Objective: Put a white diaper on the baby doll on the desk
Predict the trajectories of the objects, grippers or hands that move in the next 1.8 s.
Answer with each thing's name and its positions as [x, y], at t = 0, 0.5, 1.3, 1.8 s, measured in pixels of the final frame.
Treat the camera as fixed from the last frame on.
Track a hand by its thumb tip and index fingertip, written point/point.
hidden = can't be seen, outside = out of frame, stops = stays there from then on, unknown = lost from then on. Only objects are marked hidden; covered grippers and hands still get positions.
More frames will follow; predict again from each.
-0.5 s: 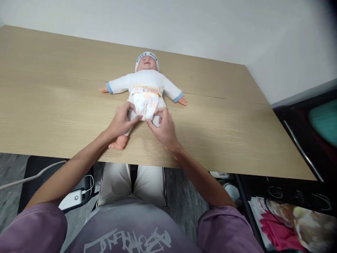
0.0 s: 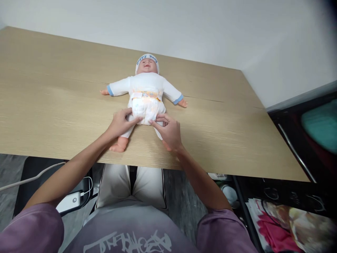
left hand: [143, 118]/[137, 118] [142, 113]/[140, 112] [128, 103]/[126, 101] [131, 91]/[122, 83]
right hand: [149, 117]/[154, 120] [151, 117]/[153, 121] [170, 111]/[171, 109] [165, 90]/[167, 87]

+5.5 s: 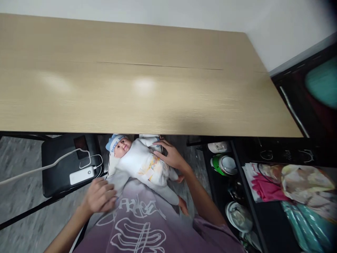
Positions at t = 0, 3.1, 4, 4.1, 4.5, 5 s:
baby doll in white outfit: [146, 167] [140, 171] [138, 176] [138, 175] [143, 187] [153, 148]
white diaper with orange print: [153, 171] [150, 147] [153, 143] stops
right hand: [155, 152]/[152, 145] [149, 145]/[151, 139] [139, 150]/[137, 147] [138, 152]/[135, 149] [149, 159]/[146, 149] [178, 127]/[181, 121]

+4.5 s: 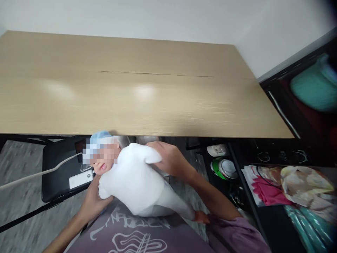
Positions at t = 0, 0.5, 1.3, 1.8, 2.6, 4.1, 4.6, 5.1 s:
baby doll in white outfit: [141, 184] [150, 146] [145, 98] [145, 74] [143, 68] stops
white diaper with orange print: [147, 140] [147, 140] [147, 140] [147, 140] [147, 140] [152, 161] [151, 160] [144, 144]
left hand: [112, 189]/[110, 174] [123, 135]/[118, 123] [124, 92]/[115, 89] [126, 70]/[118, 68] [128, 65]/[117, 56] [155, 155]/[151, 158] [146, 172]/[147, 161] [142, 147]/[143, 149]
right hand: [146, 158]/[144, 149] [174, 128]/[177, 123] [164, 91]/[167, 87] [162, 69]/[165, 65] [160, 67]/[172, 54] [156, 153]/[157, 154] unknown

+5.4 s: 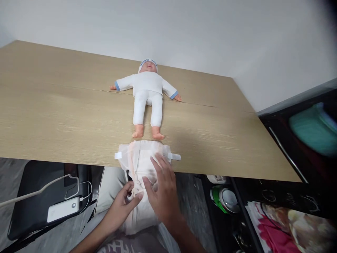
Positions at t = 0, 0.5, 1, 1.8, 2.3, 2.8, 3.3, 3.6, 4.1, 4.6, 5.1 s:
baby doll in white outfit: [148, 91] [148, 91] [148, 91] [149, 80] [146, 75] [148, 77] [149, 91] [146, 93] [150, 94] stops
white diaper with orange print: [143, 184] [139, 162] [141, 162] [146, 146] [146, 123] [145, 119] [145, 119] [145, 119] [145, 119] [145, 120] [150, 97]
left hand: [144, 193]/[142, 185] [122, 143]/[127, 138] [143, 132]/[159, 131] [170, 99]/[172, 88] [167, 83]/[166, 76] [167, 93]/[166, 83] [143, 122]/[149, 112] [126, 123]/[136, 121] [124, 122]/[135, 124] [135, 127]/[137, 124] [144, 86]/[140, 87]
right hand: [148, 175]/[151, 158] [135, 163]/[138, 147] [135, 163]/[137, 146] [140, 124]/[137, 115] [137, 99]/[135, 94] [151, 104]/[150, 106] [161, 120]/[154, 113] [163, 126]/[154, 122] [168, 129]/[154, 122] [155, 131]/[152, 122] [161, 91]/[158, 93]

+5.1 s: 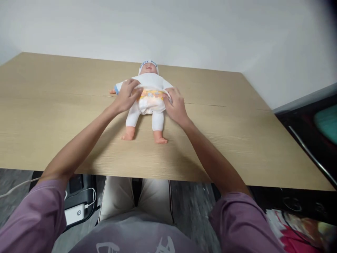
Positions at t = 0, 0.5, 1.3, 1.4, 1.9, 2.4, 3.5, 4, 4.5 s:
white diaper with orange print: [151, 100] [149, 102] [149, 110] [149, 111] [149, 111] [147, 111] [145, 112] stops
left hand: [144, 90]/[140, 91] [145, 86]/[139, 93] [166, 108]/[164, 100] [165, 110]/[163, 99] [163, 111]/[163, 99] [161, 111]/[163, 97] [125, 112]/[120, 114] [128, 117]/[121, 114] [126, 100]/[122, 105]
right hand: [163, 94]/[160, 96] [157, 90]/[156, 95] [168, 112]/[172, 112] [167, 112]/[173, 114] [173, 107]/[177, 113] [159, 96]/[163, 101] [141, 100]/[140, 95] [141, 100]/[140, 96] [141, 100]/[140, 93]

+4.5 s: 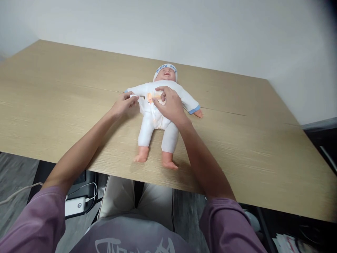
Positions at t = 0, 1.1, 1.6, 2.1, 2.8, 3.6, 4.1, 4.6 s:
right hand: [155, 99]/[155, 91] [167, 94]/[162, 85] [166, 134]/[164, 133] [161, 127]/[161, 127] [166, 124]/[173, 122] [165, 121]/[167, 128] [166, 120]/[165, 123] [161, 124]/[164, 127]

